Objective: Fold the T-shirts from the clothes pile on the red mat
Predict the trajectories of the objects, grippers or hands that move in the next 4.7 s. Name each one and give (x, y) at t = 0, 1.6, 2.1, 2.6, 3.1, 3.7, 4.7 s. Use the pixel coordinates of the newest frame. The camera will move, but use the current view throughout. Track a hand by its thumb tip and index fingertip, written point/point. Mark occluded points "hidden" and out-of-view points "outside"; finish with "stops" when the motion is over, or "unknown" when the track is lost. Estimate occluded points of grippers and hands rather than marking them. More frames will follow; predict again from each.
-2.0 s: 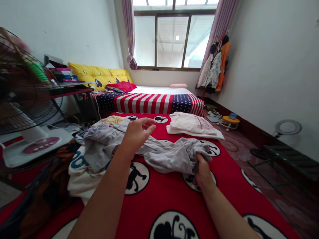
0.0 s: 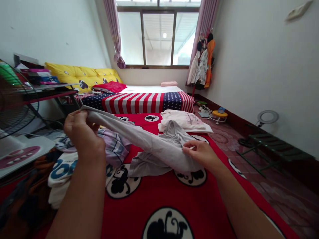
grey T-shirt: (157, 147) (182, 144) (160, 152) (171, 135) (168, 156) (158, 151) (161, 194)
left hand: (87, 112)/(85, 113) (139, 122)/(139, 120) (139, 121)/(137, 110) (105, 112)/(100, 102) (140, 132)/(137, 125) (177, 182)/(181, 163) (96, 118)/(113, 126)
right hand: (183, 150)/(184, 148) (254, 119)/(248, 114) (171, 178)/(167, 167) (270, 123)/(274, 127) (201, 138)/(206, 128) (196, 161)/(189, 161) (265, 200)/(217, 187)

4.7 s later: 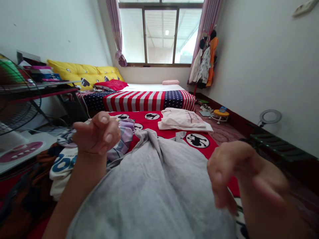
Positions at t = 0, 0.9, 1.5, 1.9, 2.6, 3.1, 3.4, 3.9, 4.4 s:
grey T-shirt: (157, 186) (176, 185) (167, 193) (172, 180) (173, 179) (171, 181) (174, 182) (174, 175) (174, 180)
right hand: (259, 194)/(213, 182) (219, 130)/(221, 130) (194, 150)/(193, 151) unknown

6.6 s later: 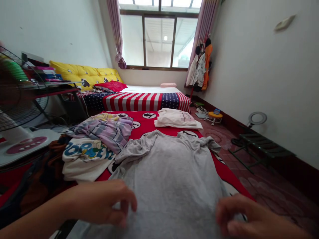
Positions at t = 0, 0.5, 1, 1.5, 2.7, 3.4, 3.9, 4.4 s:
grey T-shirt: (169, 179) (175, 175) (166, 175) (174, 175) (164, 167) (163, 166) (165, 167) (167, 170)
left hand: (125, 225)/(136, 215) (156, 145)/(155, 138) (150, 141)/(149, 136) (150, 141)/(149, 136) (139, 130)/(140, 129) (150, 127)/(149, 123) (153, 131)/(151, 124) (165, 146)/(162, 137)
right hand: (220, 210)/(216, 210) (207, 153)/(205, 151) (197, 143)/(197, 139) (224, 149)/(224, 149) (186, 130)/(187, 128) (181, 133)/(181, 129) (178, 135)/(177, 131) (180, 134)/(179, 131)

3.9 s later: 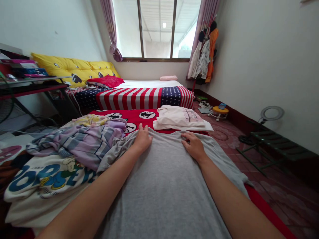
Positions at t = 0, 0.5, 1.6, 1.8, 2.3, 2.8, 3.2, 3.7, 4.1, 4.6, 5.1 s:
grey T-shirt: (167, 183) (170, 186) (180, 200) (178, 198) (166, 189) (157, 186) (166, 188) (178, 188) (169, 188) stops
purple plaid shirt: (86, 141) (86, 141) (86, 141) (86, 141) (86, 141) (86, 141) (86, 141) (86, 141) (86, 141) (75, 139) (69, 121)
left hand: (151, 135)/(148, 127) (166, 158)/(163, 144) (166, 158)/(162, 144) unknown
right hand: (183, 141)/(181, 136) (185, 139)/(183, 135) (260, 210)/(249, 202) (237, 194)/(229, 184) (171, 153)/(170, 143) (171, 153)/(170, 144) stops

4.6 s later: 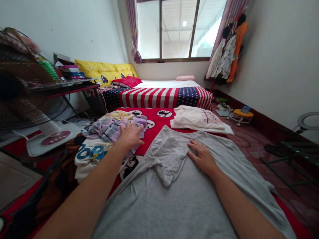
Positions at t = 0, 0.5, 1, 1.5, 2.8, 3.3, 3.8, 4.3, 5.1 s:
grey T-shirt: (187, 183) (187, 183) (187, 183) (187, 186) (179, 182) (180, 179) (180, 179) (182, 177) (182, 176)
purple plaid shirt: (112, 129) (111, 114) (119, 124) (99, 123) stops
left hand: (143, 141)/(145, 130) (108, 98)/(112, 97) (118, 124)/(124, 119) (176, 181)/(177, 165) (126, 118)/(124, 120) (163, 134)/(164, 130) (165, 138)/(161, 130) stops
right hand: (189, 152)/(187, 145) (189, 152)/(186, 145) (189, 151)/(187, 145) (188, 152)/(187, 145) (188, 152)/(186, 145) (188, 152)/(186, 145) (189, 151)/(187, 143) (210, 136)/(212, 134) (213, 134)/(216, 132)

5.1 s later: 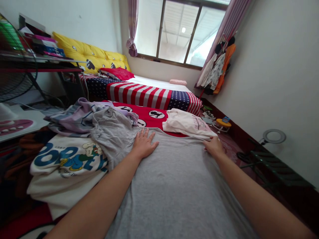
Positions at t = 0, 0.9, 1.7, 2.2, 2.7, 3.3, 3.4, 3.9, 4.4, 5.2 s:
grey T-shirt: (169, 183) (165, 209) (169, 207) (168, 202) (168, 202) (169, 201) (169, 201) (169, 199) (179, 215) (174, 216)
left hand: (158, 142)/(154, 133) (125, 171)/(120, 171) (89, 193)/(80, 198) (153, 183)/(156, 162) (147, 173)/(147, 156) (117, 148)/(118, 141) (104, 143)/(105, 140) (100, 134)/(88, 133) (160, 144)/(160, 135) outside
right hand: (203, 141)/(205, 139) (173, 221)/(165, 214) outside outside/(183, 232) (208, 211)/(207, 203) (169, 181)/(164, 180) (169, 181)/(164, 180) (169, 180)/(164, 181) (170, 180)/(165, 180) (158, 150)/(165, 141)

